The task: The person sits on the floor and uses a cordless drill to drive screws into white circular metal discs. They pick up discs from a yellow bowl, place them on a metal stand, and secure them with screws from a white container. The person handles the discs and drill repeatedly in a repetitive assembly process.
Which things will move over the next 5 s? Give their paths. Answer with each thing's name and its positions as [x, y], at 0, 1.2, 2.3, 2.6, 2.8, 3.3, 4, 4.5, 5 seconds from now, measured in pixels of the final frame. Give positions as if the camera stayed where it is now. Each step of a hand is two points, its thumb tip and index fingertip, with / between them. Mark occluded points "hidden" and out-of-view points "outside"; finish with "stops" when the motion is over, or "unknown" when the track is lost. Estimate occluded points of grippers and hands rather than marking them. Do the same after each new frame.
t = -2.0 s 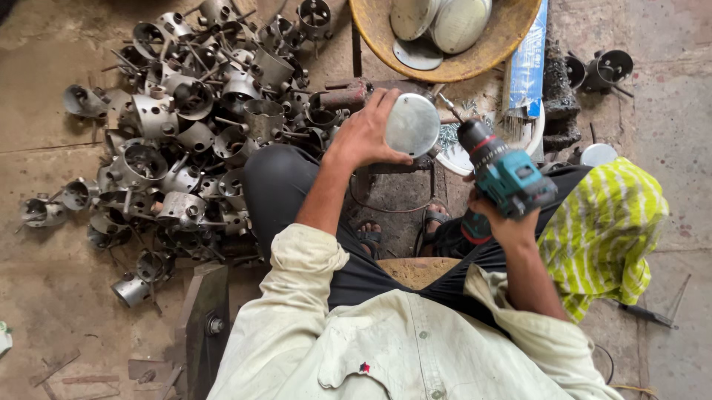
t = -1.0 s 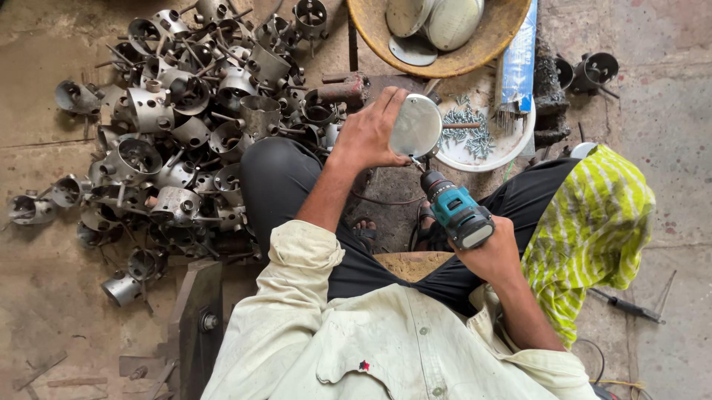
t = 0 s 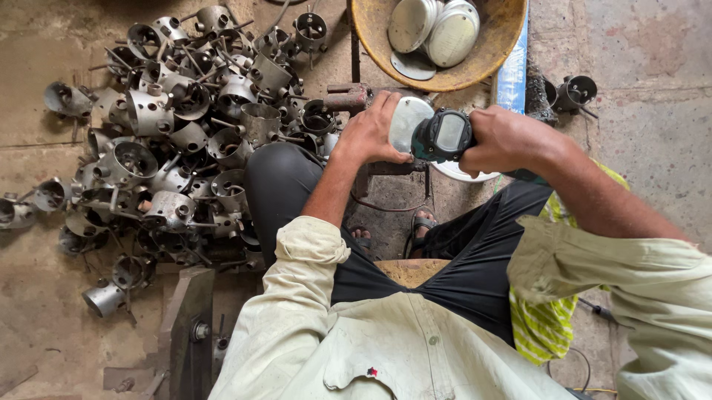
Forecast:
teal cordless drill: [447, 136] [440, 114] [440, 119] [443, 119] [449, 117] [445, 112] [439, 111] [440, 111] [456, 89]
right hand: [470, 162]/[477, 158] [467, 137]/[457, 120] [471, 136]/[464, 123] [472, 136]/[469, 121] [475, 138]/[469, 114] [477, 130]/[474, 118] [473, 131]/[473, 121] [473, 132]/[468, 123] [483, 122]/[470, 102]

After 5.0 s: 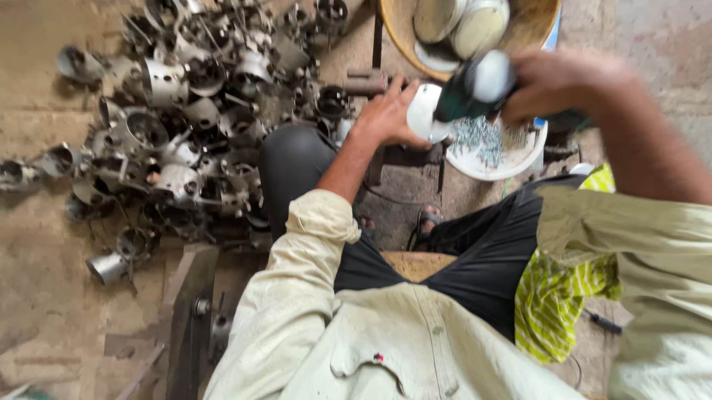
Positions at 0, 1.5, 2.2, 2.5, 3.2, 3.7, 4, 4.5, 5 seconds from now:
teal cordless drill: [481, 87] [452, 59] [457, 48] [450, 53] [450, 54] [451, 53] [453, 52] [495, 135] [502, 130]
right hand: [507, 122]/[493, 101] [482, 88]/[484, 84] [491, 91]/[483, 76] [484, 88]/[481, 79] [487, 91]/[481, 81] [491, 92]/[486, 82] [485, 94]/[487, 84] [512, 165]/[513, 145] [514, 163]/[505, 140]

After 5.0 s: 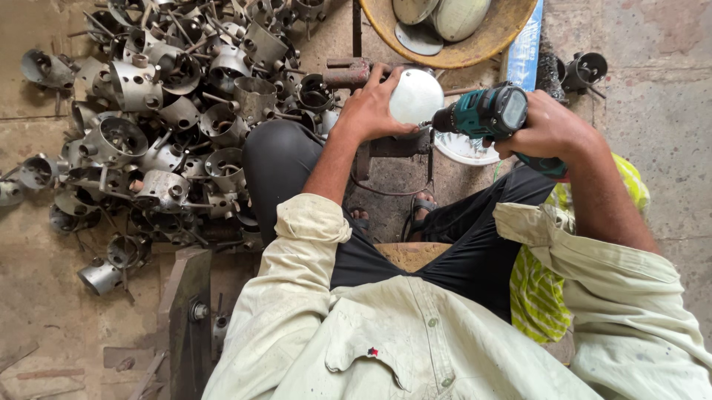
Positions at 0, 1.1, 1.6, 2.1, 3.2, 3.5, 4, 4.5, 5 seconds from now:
teal cordless drill: [489, 113] [495, 112] [453, 94] [444, 94] [461, 52] [463, 44] [422, 29] stops
right hand: [503, 148]/[493, 124] [507, 150]/[494, 129] [487, 120]/[487, 110] [480, 112]/[478, 102] [476, 91]/[468, 66] [480, 90]/[473, 67] [461, 67]/[461, 46] [463, 71]/[459, 45] [467, 65]/[472, 38]

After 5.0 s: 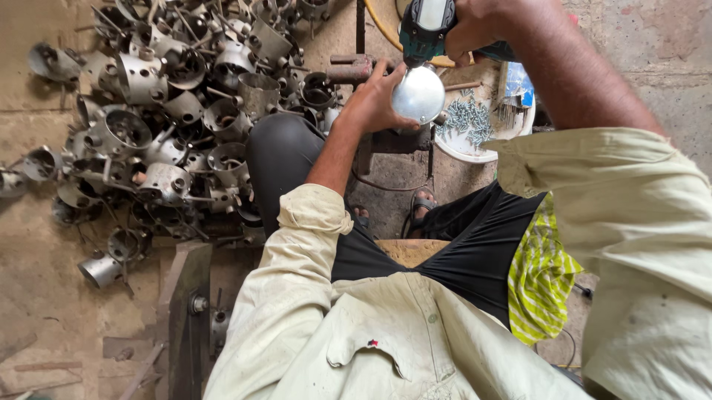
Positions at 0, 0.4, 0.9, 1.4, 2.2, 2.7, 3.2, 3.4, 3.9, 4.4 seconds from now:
teal cordless drill: [429, 24] [544, 79] [505, 275] [510, 278] stops
white disc on metal housing: [417, 96] [417, 95] [469, 88] [681, 226] hidden hidden hidden hidden hidden hidden
yellow-green striped cloth: [541, 272] [541, 272] [541, 272] [541, 272] [541, 272] [541, 272] [581, 199] [598, 214] [570, 213] outside
cylindrical metal housing with rods: hidden hidden hidden hidden hidden [215, 152] [221, 158] [166, 137] [341, 29] [590, 93]
left hand: [414, 131]/[403, 62] [416, 135]/[401, 58] [468, 128]/[454, 52] [658, 255]/outside [330, 65]/[309, 31] [224, 172]/[194, 144] [216, 158]/[211, 157] [148, 136]/[150, 141] [304, 28]/[311, 26] [591, 75]/[588, 68]
right hand: [472, 60]/[477, 33] [536, 127]/[543, 103] [536, 315]/[546, 259] [651, 250]/[696, 213] [549, 151]/[565, 147] [540, 137]/[552, 126] [592, 139]/[600, 116] [595, 150]/[593, 124] [615, 153]/[593, 159] [608, 150]/[652, 112]

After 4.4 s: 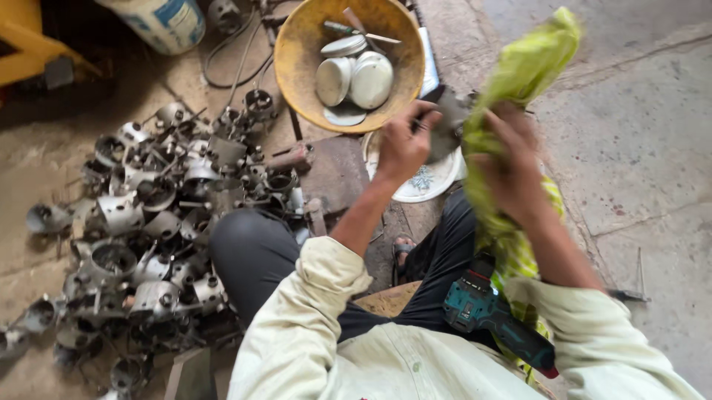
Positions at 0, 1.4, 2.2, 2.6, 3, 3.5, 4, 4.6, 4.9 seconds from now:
yellow-green striped cloth: [514, 144] [541, 207] [521, 256] [516, 244] [519, 248] [519, 248] [569, 198] [537, 219] [532, 218]
cylindrical metal housing with rods: [443, 124] [331, 113] [348, 147] stops
white metal disc: [332, 82] [332, 82] [332, 82] [332, 82] [338, 74] [349, 79] [424, 98] [493, 132] [508, 121]
left hand: [435, 113]/[434, 108] [296, 105]/[305, 107] [350, 108]/[341, 92] [348, 101]/[320, 54] [348, 98]/[323, 44] [355, 107]/[345, 47] [401, 93]/[435, 86] [492, 121]/[489, 115] [487, 104]/[512, 103]
right hand: [481, 161]/[492, 124] [577, 157]/[564, 160] [527, 172]/[522, 164] [525, 172]/[527, 162] [527, 169]/[527, 159] [528, 173]/[528, 164] [612, 166]/[609, 154] [508, 143]/[507, 133] [539, 91]/[543, 105]

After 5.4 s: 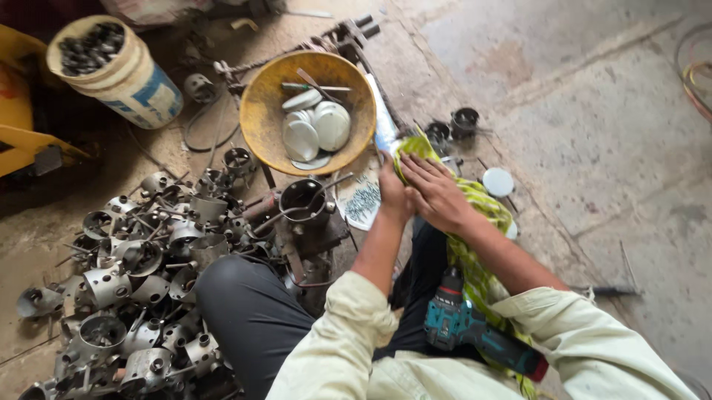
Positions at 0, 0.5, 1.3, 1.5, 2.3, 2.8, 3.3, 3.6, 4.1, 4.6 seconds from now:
yellow-green striped cloth: [467, 211] [453, 230] [438, 259] stops
white metal disc: [409, 164] [395, 165] [288, 183] [291, 186] [289, 183] [288, 179] [299, 180] [296, 187] stops
small silver screw: hidden hidden hidden hidden hidden [451, 227] [458, 242] [448, 251] [445, 260] [434, 244]
left hand: [385, 148]/[419, 141] [375, 147]/[405, 134] [277, 164]/[279, 163] [287, 174]/[282, 170] [327, 200]/[285, 171] [323, 190]/[284, 159] [288, 173]/[281, 166] [286, 179]/[280, 172] [290, 181]/[287, 175] [319, 207]/[287, 172]
right hand: [411, 188]/[403, 163] [399, 160]/[391, 136] [470, 196]/[469, 182] [402, 189]/[398, 175] [374, 194]/[378, 195] [460, 230]/[456, 223] [458, 235]/[463, 235] [445, 246]/[447, 243] [437, 256]/[442, 254] [419, 304]/[420, 277]

